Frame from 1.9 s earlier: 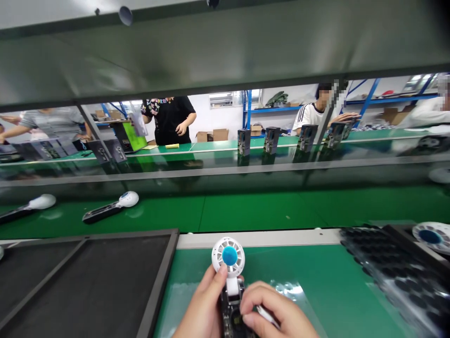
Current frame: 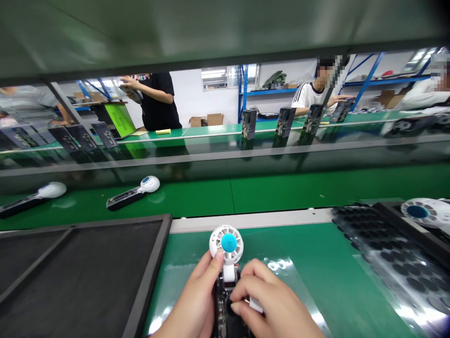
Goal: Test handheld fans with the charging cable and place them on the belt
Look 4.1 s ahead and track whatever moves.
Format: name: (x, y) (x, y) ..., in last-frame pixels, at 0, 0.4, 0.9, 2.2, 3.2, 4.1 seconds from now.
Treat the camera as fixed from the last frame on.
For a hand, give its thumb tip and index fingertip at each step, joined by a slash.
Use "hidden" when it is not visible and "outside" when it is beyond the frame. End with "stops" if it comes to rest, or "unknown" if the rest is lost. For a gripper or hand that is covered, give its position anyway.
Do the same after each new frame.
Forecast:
handheld fan with white head: (229, 280) (228, 276) (231, 263) (229, 262) (220, 261) (224, 266)
white charging cable: (256, 306) (256, 301) hidden hidden (269, 264) (246, 281)
left hand: (225, 250)/(233, 247) (221, 247)/(220, 233) (228, 260)/(228, 237) (236, 272)/(222, 233) (218, 251)/(214, 230) (220, 257)/(226, 238)
right hand: (248, 305)/(234, 302) (234, 298)/(233, 263) (241, 283)/(233, 248) (256, 262)/(243, 248) (265, 266)/(251, 258) (252, 288)/(245, 295)

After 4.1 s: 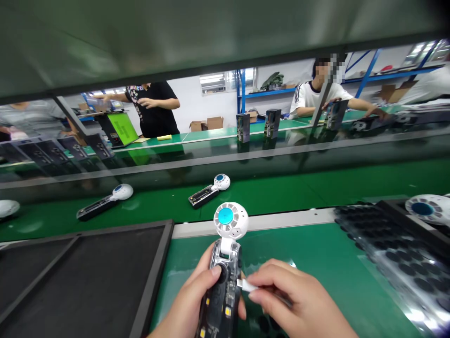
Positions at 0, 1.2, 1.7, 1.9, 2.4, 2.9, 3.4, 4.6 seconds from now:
handheld fan with white head: (224, 270) (197, 190) (206, 190) stops
handheld fan with white head: (210, 191) (210, 191) (249, 187) (255, 195) (245, 252) (255, 255) (256, 254) (247, 257)
white charging cable: (247, 285) hidden hidden hidden (281, 267) (270, 266) (269, 267) (272, 253)
left hand: (220, 262)/(226, 242) (201, 184)/(199, 177) (248, 192)/(245, 195) (256, 202)/(252, 205) (257, 273)/(231, 247) (260, 293)/(241, 251) (261, 294)/(241, 253) (233, 249)/(235, 246)

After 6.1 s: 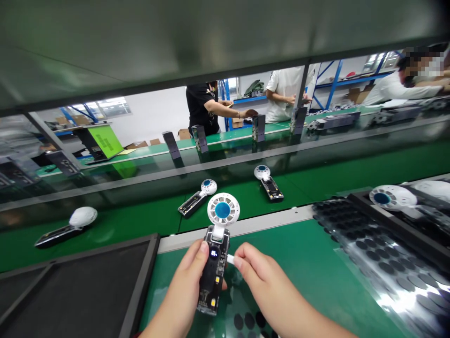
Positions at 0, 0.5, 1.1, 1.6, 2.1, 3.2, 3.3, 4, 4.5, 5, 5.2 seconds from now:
handheld fan with white head: (216, 253) (145, 213) (193, 187) stops
handheld fan with white head: (198, 198) (198, 198) (198, 198) (216, 202) (151, 252) (209, 253) (209, 254) (209, 253) (212, 253) (219, 252) (224, 254)
white charging cable: (233, 260) (231, 316) hidden hidden (246, 286) (256, 255) (253, 257) (245, 280) (250, 262) (259, 253) (255, 260)
round black sticker: hidden hidden hidden hidden hidden (235, 268) (234, 270) (231, 274) (235, 270) (243, 261) (240, 267)
left hand: (212, 243)/(219, 251) (141, 211)/(147, 214) (207, 192)/(204, 187) (223, 215)/(219, 214) (199, 247)/(200, 249) (240, 285)/(220, 254) (237, 285)/(232, 271) (231, 278)/(235, 287) (233, 280)/(236, 289) (238, 296)/(235, 314) (246, 307)/(243, 323)
right hand: (237, 257)/(243, 275) (241, 329)/(232, 321) unknown

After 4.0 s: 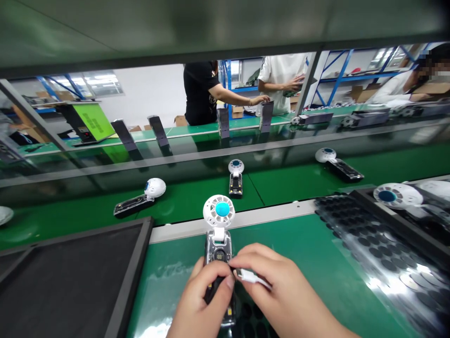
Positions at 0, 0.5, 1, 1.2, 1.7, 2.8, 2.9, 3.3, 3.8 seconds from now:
handheld fan with white head: (219, 257) (224, 256) (230, 254) (237, 255) (240, 260) hidden hidden hidden hidden
white charging cable: (247, 276) (254, 258) (265, 249) (260, 257) (256, 264) (247, 283) (245, 286) (256, 305) (252, 262)
round black sticker: (231, 269) (237, 266) (247, 257) (243, 264) (238, 262) hidden hidden hidden hidden
left hand: (231, 274)/(235, 282) (234, 276)/(236, 285) (240, 294)/(235, 312) (249, 307)/(244, 322) (262, 332)/(259, 333) unknown
right hand: (245, 273)/(226, 270) (242, 263)/(243, 282) (249, 257)/(245, 246) (247, 262)/(248, 271) (249, 264)/(243, 276) (260, 274)/(240, 283) (259, 273)/(235, 275) (241, 286)/(221, 269) (252, 254)/(261, 275)

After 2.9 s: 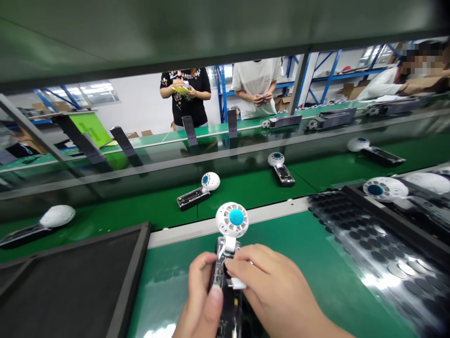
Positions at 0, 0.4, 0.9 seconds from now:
handheld fan with white head: (229, 266) (219, 261) (211, 262)
white charging cable: (238, 284) (247, 300) (244, 260)
right hand: (251, 270)/(229, 273) (233, 284)/(215, 268) (243, 253)/(252, 272)

